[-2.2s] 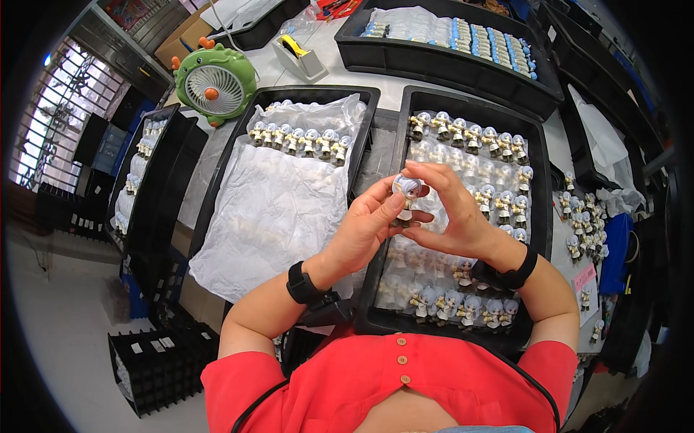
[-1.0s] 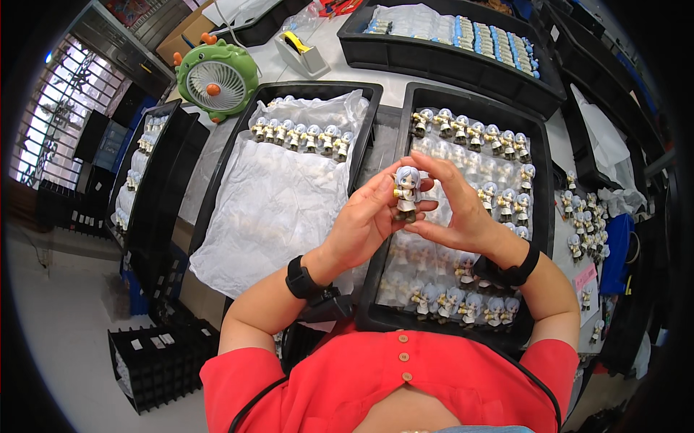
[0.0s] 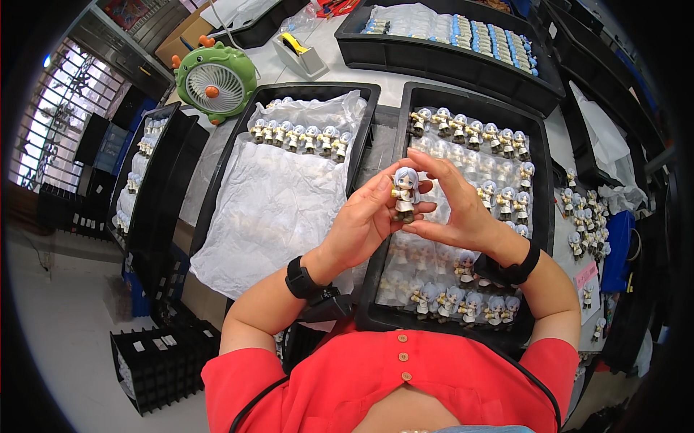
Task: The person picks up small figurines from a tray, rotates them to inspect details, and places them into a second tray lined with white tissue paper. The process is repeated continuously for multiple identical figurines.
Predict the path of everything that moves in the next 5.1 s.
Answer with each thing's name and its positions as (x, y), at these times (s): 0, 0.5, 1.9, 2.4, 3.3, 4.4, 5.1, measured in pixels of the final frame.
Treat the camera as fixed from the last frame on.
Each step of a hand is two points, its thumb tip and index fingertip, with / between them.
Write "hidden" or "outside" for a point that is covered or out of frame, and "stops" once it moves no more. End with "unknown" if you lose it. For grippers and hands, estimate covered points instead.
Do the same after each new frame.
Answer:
white-haired figurine in white and gold robe: (404, 194) (404, 194) (375, 189) (241, 175) hidden (234, 190) (234, 190)
white-haired figurine in white and gold robe: (487, 194) (487, 194) hidden hidden hidden (425, 195) (420, 196)
left hand: (384, 173)/(412, 160) (383, 172)/(413, 163) (394, 197)/(388, 163) (255, 177)/(245, 169) (239, 184)/(235, 174) (410, 198)/(411, 169) (404, 203)/(408, 178)
right hand: (411, 223)/(411, 152) (412, 224)/(413, 149) (418, 215)/(426, 142) (423, 204)/(424, 144) (419, 189)/(413, 153) (424, 203)/(420, 148) (407, 227)/(408, 155)

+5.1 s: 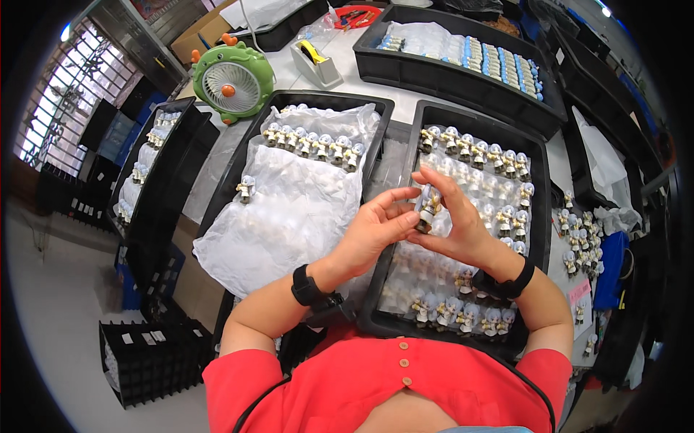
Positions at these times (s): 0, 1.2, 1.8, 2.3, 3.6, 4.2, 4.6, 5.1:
white-haired figurine in white and gold robe: (428, 208) (411, 223) (418, 207) stops
left hand: (414, 213)/(417, 191) (420, 216)/(417, 192) (426, 232)/(415, 183) (419, 218)/(413, 186) (412, 214)/(415, 182) (408, 211)/(417, 182) stops
right hand: (414, 237)/(422, 169) (412, 245)/(400, 197) (416, 233)/(419, 180) stops

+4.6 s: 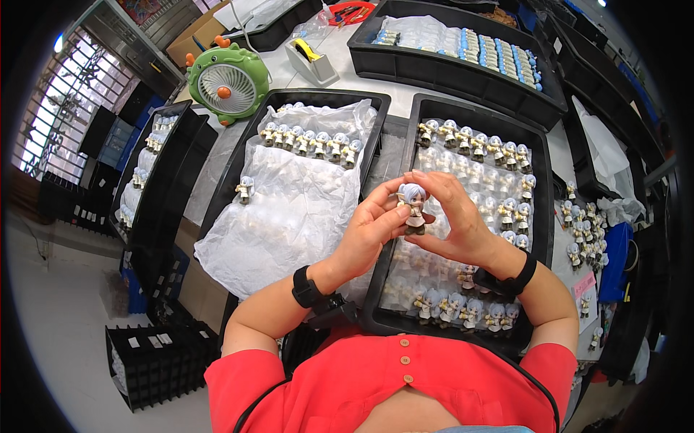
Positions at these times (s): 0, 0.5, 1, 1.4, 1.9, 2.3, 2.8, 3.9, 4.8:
left hand: (405, 205)/(414, 176) (405, 202)/(415, 175) (401, 201)/(414, 177) (401, 201)/(416, 177) (406, 201)/(417, 180) (420, 219)/(418, 182) (428, 228)/(420, 191) (423, 223)/(410, 175) (415, 214)/(418, 179)
right hand: (416, 233)/(414, 176) (415, 233)/(415, 177) (413, 235)/(417, 175) (413, 235)/(417, 175) (413, 237)/(415, 175) (412, 237)/(410, 177) (412, 240)/(407, 184) (415, 234)/(422, 158) (413, 231)/(418, 168)

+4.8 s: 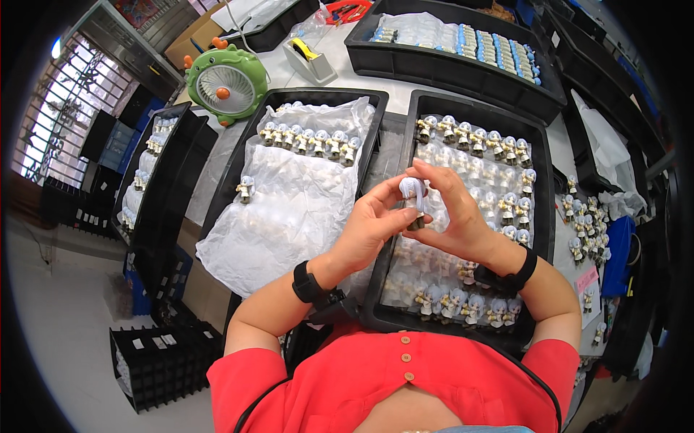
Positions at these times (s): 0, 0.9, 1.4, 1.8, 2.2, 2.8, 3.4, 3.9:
white-haired figurine in white and gold robe: (413, 201) (411, 203) (411, 200) (405, 198) (370, 188) (264, 183) (260, 187) (255, 190)
white-haired figurine in white and gold robe: (507, 206) (507, 206) (507, 206) (507, 206) (507, 206) (507, 206) (507, 206) (500, 182)
left hand: (413, 210)/(416, 175) (408, 207)/(419, 168) (406, 202)/(417, 166) (403, 200)/(413, 167) (366, 191)/(369, 162) (262, 188)/(258, 178) (271, 190)/(265, 166) (440, 265)/(452, 242)
right hand: (413, 227)/(414, 163) (411, 230)/(418, 161) (410, 230)/(419, 159) (412, 228)/(417, 161) (425, 210)/(433, 148) (428, 202)/(430, 149) (417, 201)/(410, 179) (490, 201)/(492, 177)

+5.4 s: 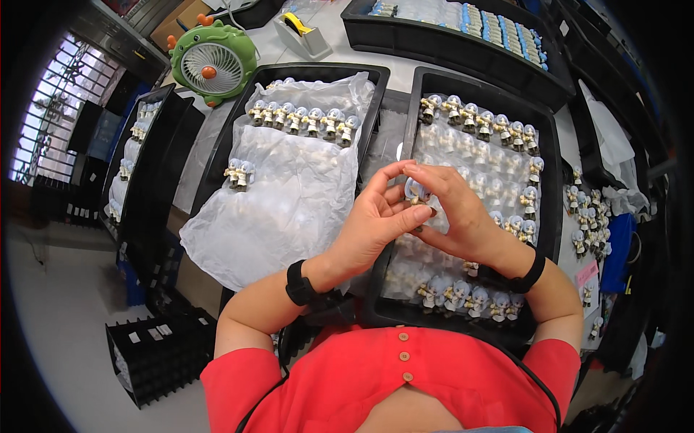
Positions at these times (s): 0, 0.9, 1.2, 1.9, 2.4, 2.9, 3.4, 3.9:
left hand: (422, 203)/(412, 160) (398, 177)/(417, 156) (408, 186)/(416, 156) (409, 187)/(416, 155) (406, 185)/(416, 154) (403, 182)/(417, 151) (393, 175)/(412, 166) (409, 186)/(423, 168)
right hand: (418, 224)/(412, 166) (419, 223)/(418, 160) (419, 223)/(417, 160) (417, 223)/(419, 160) (417, 224)/(418, 160) (419, 220)/(423, 155) stops

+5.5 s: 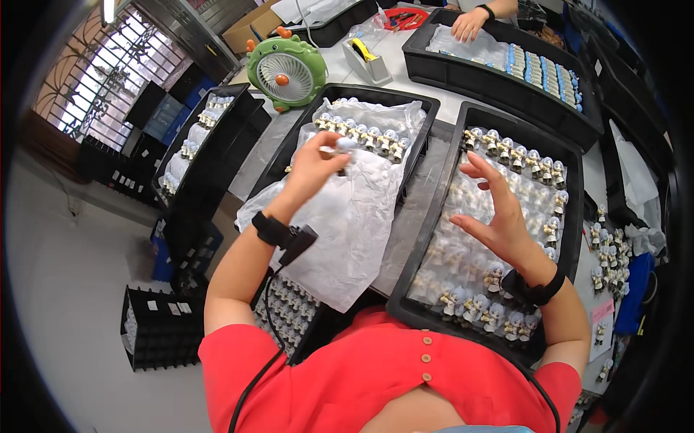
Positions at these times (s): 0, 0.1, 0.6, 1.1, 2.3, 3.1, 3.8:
white-haired figurine in white and gold robe: (344, 155) (312, 164) (314, 170) (316, 177) stops
left hand: (358, 161)/(352, 142) (323, 167)/(314, 155) (316, 179)/(310, 166) (455, 216)/(468, 196) (450, 211)/(455, 187) (435, 186)/(453, 180) (436, 190)/(452, 179)
right hand: (457, 220)/(472, 154) (456, 217)/(469, 154) (466, 200)/(476, 148) (505, 167)/(532, 125) (450, 239)/(451, 182) (458, 237)/(456, 177) (458, 236)/(457, 175)

